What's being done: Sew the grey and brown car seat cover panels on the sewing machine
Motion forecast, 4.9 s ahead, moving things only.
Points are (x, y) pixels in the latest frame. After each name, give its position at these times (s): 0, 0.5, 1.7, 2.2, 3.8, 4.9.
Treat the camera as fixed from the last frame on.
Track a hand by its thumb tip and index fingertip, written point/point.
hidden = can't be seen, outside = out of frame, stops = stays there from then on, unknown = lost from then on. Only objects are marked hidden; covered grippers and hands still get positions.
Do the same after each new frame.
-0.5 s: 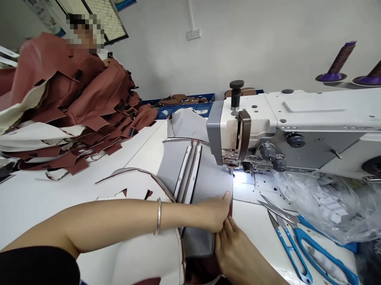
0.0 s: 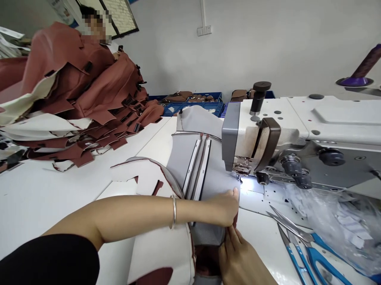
grey and brown car seat cover panels: (185, 190) (188, 191) (192, 179) (192, 179) (184, 198) (183, 183)
left hand: (230, 223)/(239, 189) (234, 211)/(237, 203) (236, 191)/(234, 194) (238, 189)/(236, 195) outside unknown
right hand: (223, 251)/(221, 243) (228, 233)/(221, 222) (236, 204)/(229, 197) (242, 200)/(236, 202) (218, 233)/(217, 226) (222, 225)/(213, 209)

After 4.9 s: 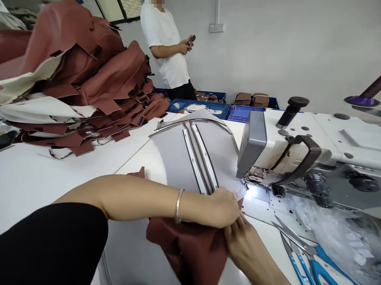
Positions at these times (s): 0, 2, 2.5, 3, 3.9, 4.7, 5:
grey and brown car seat cover panels: (190, 184) (181, 195) (175, 212) (181, 193) stops
right hand: (228, 229)/(220, 212) (236, 226)/(229, 211) (215, 251)/(211, 235) (226, 271)/(221, 264) (232, 239)/(226, 218) (235, 238)/(227, 217) (234, 238)/(229, 221)

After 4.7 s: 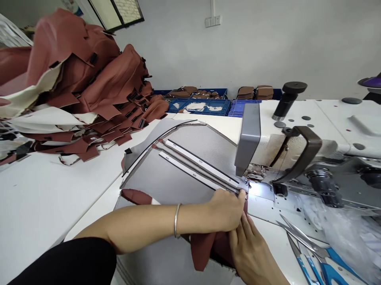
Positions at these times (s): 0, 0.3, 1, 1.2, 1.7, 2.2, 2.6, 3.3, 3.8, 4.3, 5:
grey and brown car seat cover panels: (182, 196) (181, 194) (182, 184) (182, 184) (181, 188) (180, 199) (180, 192) (181, 186) (182, 189) (183, 191) (185, 188)
left hand: (237, 213)/(242, 194) (235, 213)/(242, 193) (235, 211)/(248, 192) (239, 211)/(247, 194) (243, 207)/(245, 194) (224, 202)/(230, 199) (238, 211)/(242, 197) (239, 208)/(241, 198) (239, 205)/(243, 193) (240, 205)/(239, 206) (241, 202)/(237, 208)
right hand: (237, 240)/(228, 218) (236, 240)/(231, 222) (234, 241)/(232, 226) (236, 239)/(232, 226) (239, 229)/(232, 214) (229, 246)/(225, 229) (231, 240)/(223, 229) (231, 244)/(225, 230) (234, 241)/(227, 228) (239, 230)/(229, 221) (243, 220)/(235, 206)

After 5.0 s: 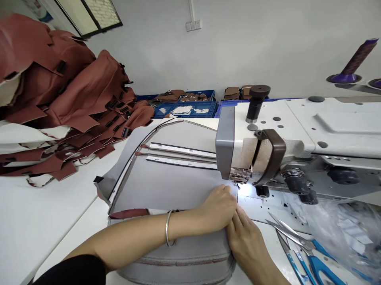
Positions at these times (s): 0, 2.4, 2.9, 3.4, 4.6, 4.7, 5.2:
grey and brown car seat cover panels: (173, 199) hidden (167, 181) (153, 204) (178, 190) (179, 191) (182, 193)

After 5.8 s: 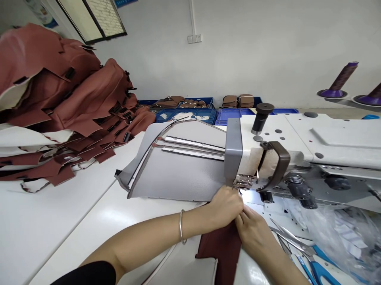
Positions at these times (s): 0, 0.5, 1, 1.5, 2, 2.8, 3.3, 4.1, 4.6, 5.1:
grey and brown car seat cover panels: (188, 198) (186, 217) (164, 231) (162, 245) (163, 248) (147, 246) (139, 284) (158, 239) (166, 233) (174, 218)
left hand: (236, 202)/(234, 208) (216, 192)/(218, 184) (224, 216)/(227, 215) (224, 235)/(230, 229) (234, 229)/(234, 228) (211, 234)/(218, 210) (210, 269)/(219, 262) outside/(225, 245) unknown
right hand: (235, 218)/(227, 208) (236, 220)/(232, 211) (234, 228)/(231, 218) (235, 232)/(230, 223) (234, 234)/(223, 225) (244, 229)/(232, 217) unknown

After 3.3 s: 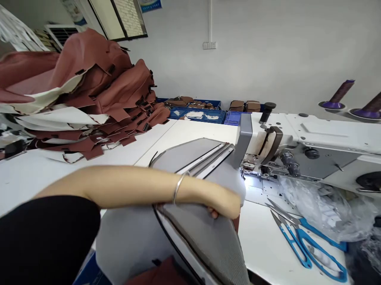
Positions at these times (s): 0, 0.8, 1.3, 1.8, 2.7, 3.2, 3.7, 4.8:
grey and brown car seat cover panels: (173, 214) (178, 199) (184, 197) (191, 185) (188, 179) (187, 183) (184, 196) (190, 192)
left hand: (222, 209)/(226, 211) (219, 232)/(228, 210) unknown

